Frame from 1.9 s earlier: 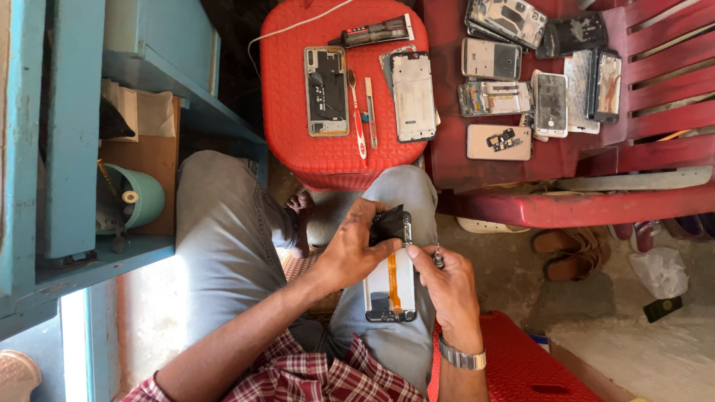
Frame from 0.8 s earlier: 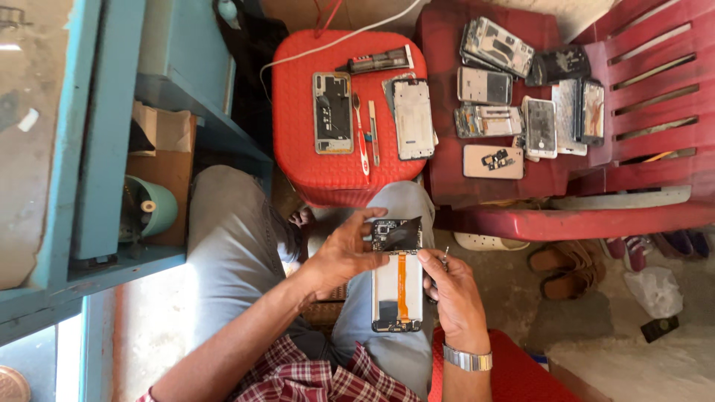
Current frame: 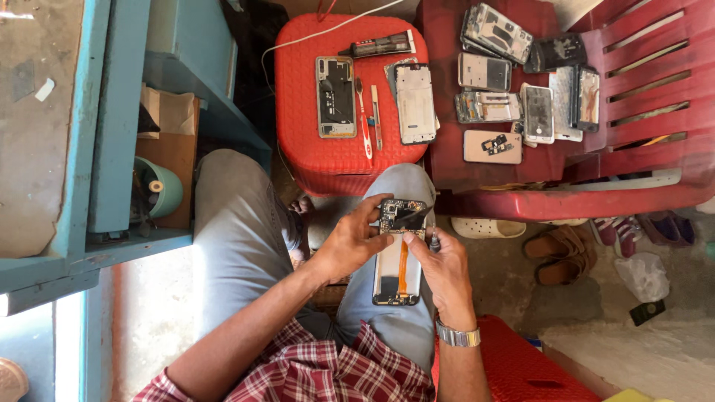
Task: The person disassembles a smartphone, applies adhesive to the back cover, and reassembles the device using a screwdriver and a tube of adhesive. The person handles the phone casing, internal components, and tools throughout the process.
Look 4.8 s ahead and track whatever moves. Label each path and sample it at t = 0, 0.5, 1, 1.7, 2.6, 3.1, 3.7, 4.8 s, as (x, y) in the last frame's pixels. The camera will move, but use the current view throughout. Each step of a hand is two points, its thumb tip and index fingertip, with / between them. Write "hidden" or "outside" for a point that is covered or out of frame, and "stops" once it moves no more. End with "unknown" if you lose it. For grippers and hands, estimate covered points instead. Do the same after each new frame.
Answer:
opened smartphone chassis with orange flex cable: (399, 254) (402, 255) (404, 257) (401, 227) (395, 227) (391, 229) (395, 225) (395, 222)
small silver screwdriver: (435, 241) (435, 241) (435, 243) (435, 271) (428, 272) (424, 276) (425, 274) (428, 268)
left hand: (390, 239)/(391, 197) (392, 244)/(391, 200) (393, 244)/(391, 199) (391, 233)/(380, 185) (403, 228)/(401, 210) (403, 217)/(401, 207) (399, 232)/(401, 215) (394, 260)/(389, 208)
right hand: (408, 236)/(409, 233) (413, 241)/(411, 236) (414, 242)/(409, 235) (408, 272)/(409, 262) (402, 273)/(400, 262) (397, 276)/(396, 262) (399, 273)/(397, 262) (411, 265)/(406, 253)

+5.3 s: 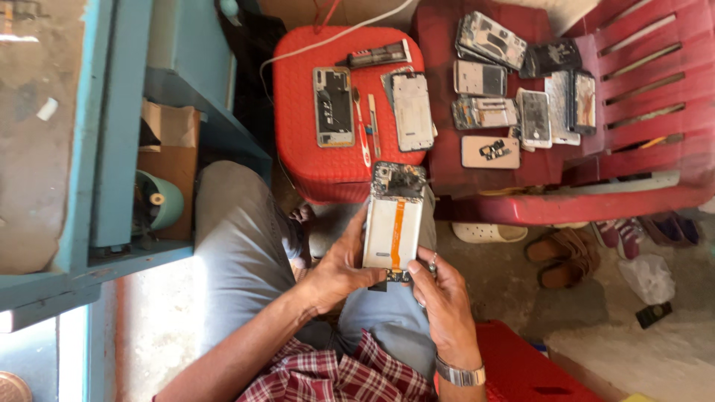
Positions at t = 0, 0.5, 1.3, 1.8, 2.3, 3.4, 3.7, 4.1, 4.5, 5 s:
opened smartphone chassis with orange flex cable: (394, 224) (288, 200) (286, 189) (322, 192) (348, 220) (367, 231) (361, 194) (337, 185) (338, 159) (343, 179)
small silver screwdriver: (431, 269) (451, 238) (373, 125) stops
left hand: (383, 278)/(376, 204) (290, 249)/(283, 194) (285, 235)/(277, 184) (315, 241)/(313, 184) (335, 270)/(341, 217) (334, 250)/(323, 191) (345, 226)/(322, 170) (313, 196)/(326, 164) (308, 190)/(323, 169) (305, 195)/(324, 180)
right hand: (413, 265)/(407, 249) (442, 245)/(454, 212) (376, 140)/(384, 129) (340, 212)/(343, 206) (378, 235)/(377, 227) (405, 217)/(400, 208) (378, 190)/(381, 187) (353, 164)/(360, 157) outside outside

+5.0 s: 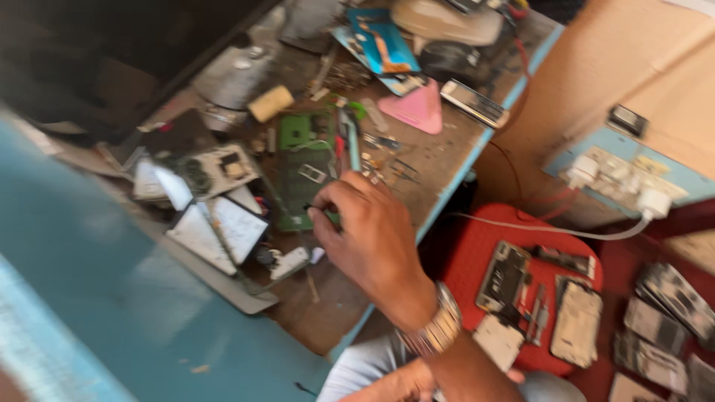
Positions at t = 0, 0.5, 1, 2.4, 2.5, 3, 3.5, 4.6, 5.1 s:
opened smartphone chassis with orange flex cable: (495, 346) (487, 399) outside (424, 373) (424, 371) (458, 377) (465, 367) outside outside
tube of adhesive: (564, 259) (564, 259) (564, 259) (564, 259) (564, 259) (564, 259) (556, 256) outside outside
small black phone component: (308, 208) outside outside (484, 324) stops
left hand: (455, 340)/(470, 331) (483, 374)/(509, 376) outside (419, 346)/(418, 317) (420, 343)/(418, 314) (455, 350)/(457, 326) (460, 341)/(457, 315) outside outside
right hand: (316, 217)/(324, 208) outside outside (490, 323)/(488, 323) (486, 320)/(484, 319) (552, 284)/(555, 279) (545, 256)/(540, 244) outside outside

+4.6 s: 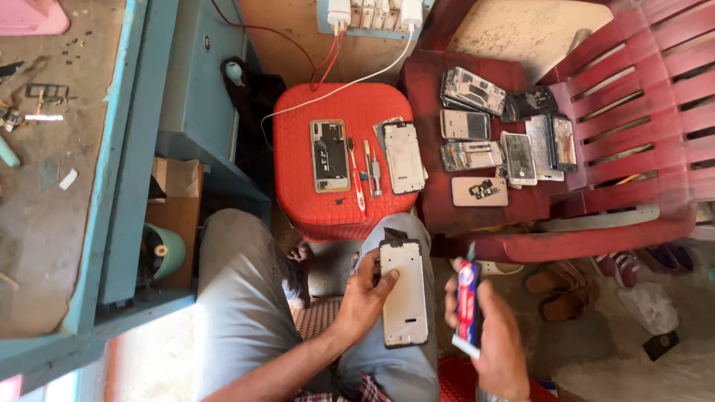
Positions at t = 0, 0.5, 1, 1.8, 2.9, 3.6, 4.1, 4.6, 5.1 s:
opened smartphone chassis with orange flex cable: (403, 293) (412, 298) stops
tube of adhesive: (468, 306) (443, 346) (416, 370) (443, 323) (439, 297) stops
black adhesive tube cap: (471, 250) (430, 288) hidden hidden hidden hidden hidden hidden hidden
left hand: (395, 273)/(389, 252) (383, 274)/(372, 257) (327, 256)/(337, 261) (416, 321)/(421, 298) (400, 280)/(393, 285) stops
right hand: (484, 285)/(460, 267) (443, 334)/(429, 315) (419, 360)/(398, 338) (453, 337)/(455, 307) (435, 308)/(450, 295) stops

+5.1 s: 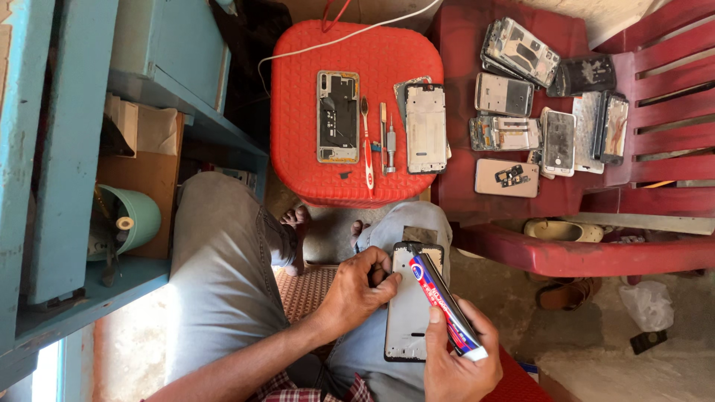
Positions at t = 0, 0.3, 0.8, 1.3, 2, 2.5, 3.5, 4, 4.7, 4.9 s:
tube of adhesive: (446, 305) (465, 309) (478, 308) (473, 299) (470, 297) (470, 300) (496, 305) (413, 371) (393, 340) (388, 341)
black adhesive tube cap: hidden hidden hidden hidden hidden hidden hidden (324, 282) (324, 304) (316, 309)
left hand: (398, 278)/(384, 276) (396, 279)/(382, 274) (397, 280)/(380, 275) (394, 279)/(379, 276) (394, 278)/(380, 276) (395, 279)/(380, 274) (390, 271)/(376, 265) (327, 290)/(345, 272) (310, 302)/(336, 305) (306, 309)/(332, 308)
right hand: (434, 312)/(459, 302) (460, 319)/(479, 308) (479, 315)/(493, 304) (472, 308)/(488, 300) (466, 305)/(487, 297) (466, 308)/(487, 300) (520, 328)/(500, 302) (437, 397)/(420, 348) (404, 370)/(406, 326) (401, 372)/(403, 328)

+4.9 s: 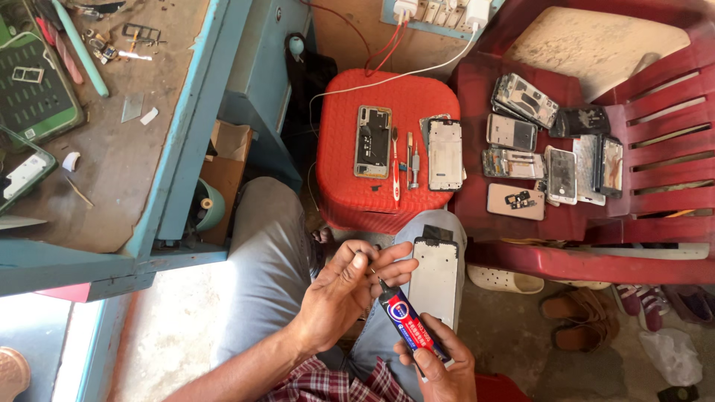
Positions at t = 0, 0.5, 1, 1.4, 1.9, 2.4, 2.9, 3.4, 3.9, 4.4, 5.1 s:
tube of adhesive: (411, 326) (409, 325) (411, 326) (410, 326) (412, 325) (416, 321) (415, 321) (419, 301) (427, 115) (407, 117) (407, 109)
black adhesive tube cap: (364, 257) (361, 257) (361, 257) (359, 256) (363, 257) (360, 255) (361, 255) (381, 259) hidden hidden hidden
left hand: (357, 256)/(377, 257) (359, 261)/(377, 259) (360, 262)/(378, 260) (360, 262)/(378, 260) (364, 260)/(380, 260) (364, 259)/(373, 263) (364, 259)/(374, 262) (375, 271)/(389, 252) (369, 197)/(367, 190) (376, 193)/(372, 194) (394, 246)/(400, 233)
right hand: (422, 350)/(424, 317) (422, 350)/(423, 318) (422, 350)/(422, 318) (423, 350)/(422, 318) (426, 348)/(421, 317) (429, 339)/(421, 312) (428, 338)/(421, 312) (431, 312)/(423, 292) (438, 116)/(438, 116) (412, 126)/(420, 128) (438, 240)/(434, 227)

